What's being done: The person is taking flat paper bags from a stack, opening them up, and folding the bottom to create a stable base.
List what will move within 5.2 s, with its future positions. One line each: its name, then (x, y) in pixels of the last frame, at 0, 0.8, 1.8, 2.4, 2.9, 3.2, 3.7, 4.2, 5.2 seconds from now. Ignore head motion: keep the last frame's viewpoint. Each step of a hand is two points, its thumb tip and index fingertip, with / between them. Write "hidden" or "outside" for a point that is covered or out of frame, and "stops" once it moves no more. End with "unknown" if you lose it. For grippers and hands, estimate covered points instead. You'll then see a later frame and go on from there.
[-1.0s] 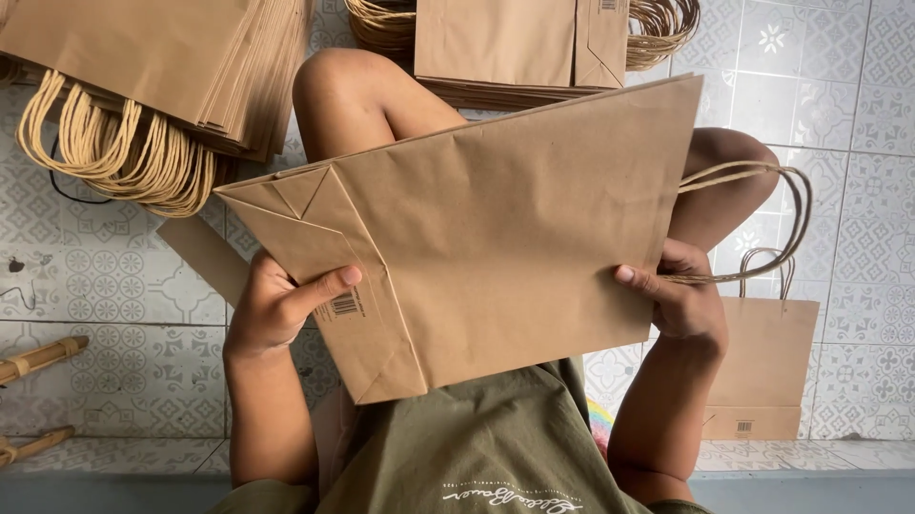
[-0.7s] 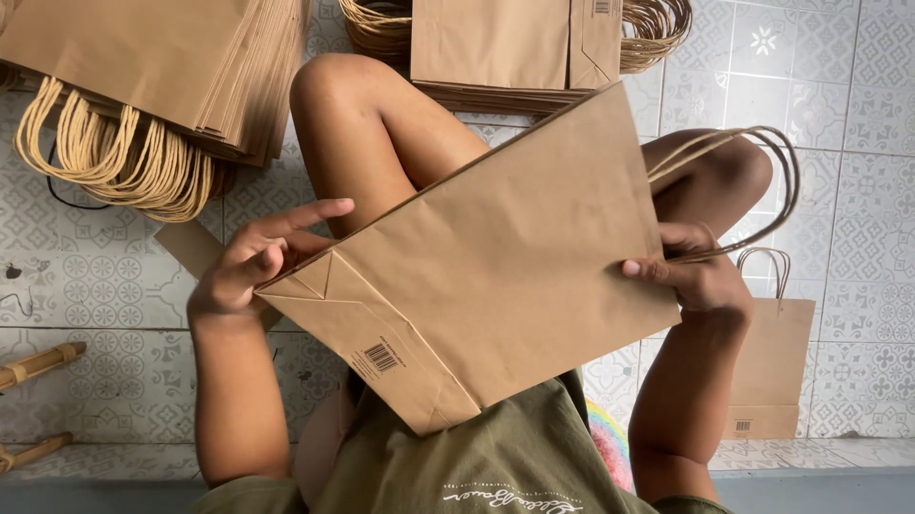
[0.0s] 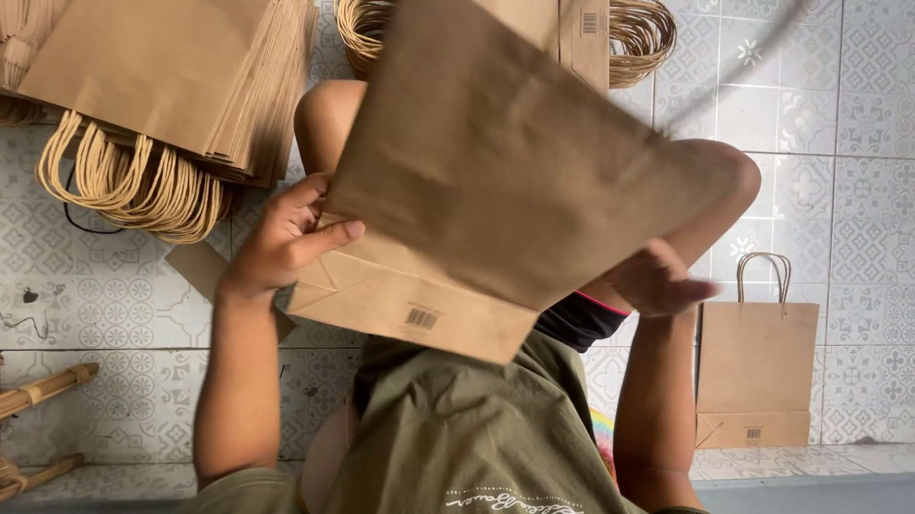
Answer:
brown paper bag with twisted handles: (493, 186) (502, 139) (501, 237) (539, 294) (551, 291) (568, 287) (567, 284) (569, 290) (554, 297)
left hand: (357, 233)/(362, 186) (455, 271)/(424, 227) (317, 298)/(302, 249) (189, 296)/(226, 298) (247, 382)/(246, 318) (270, 341)/(251, 295) (284, 321)/(258, 284) (276, 321)/(256, 301) (361, 387)/(354, 281)
right hand: (694, 256)/(648, 188) (559, 268)/(567, 232) (604, 328)/(597, 315) (659, 343)/(649, 310) (677, 330)/(671, 292) (690, 330)/(691, 279) (687, 326)/(690, 286) (686, 328)/(686, 295) (677, 324)/(678, 290)

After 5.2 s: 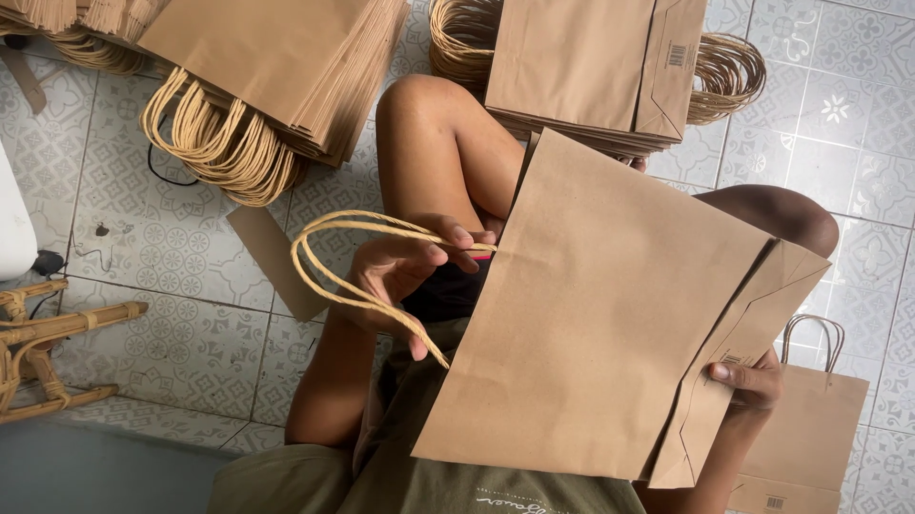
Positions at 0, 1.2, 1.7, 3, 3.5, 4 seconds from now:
brown paper bag with twisted handles: (608, 314) (625, 301) (634, 182) (604, 44) (605, 49) (604, 52)
left hand: (419, 360)/(439, 256) (373, 303)/(404, 277) (388, 104)/(397, 102) (439, 2)/outside (460, 25)/(452, 7) (520, 56)/(517, 14)
right hand: (722, 368)/(729, 334) (732, 373)/(733, 338) (739, 238)/(747, 229) (675, 75)/(700, 51) (679, 79)/(705, 52) (683, 79)/(706, 49)

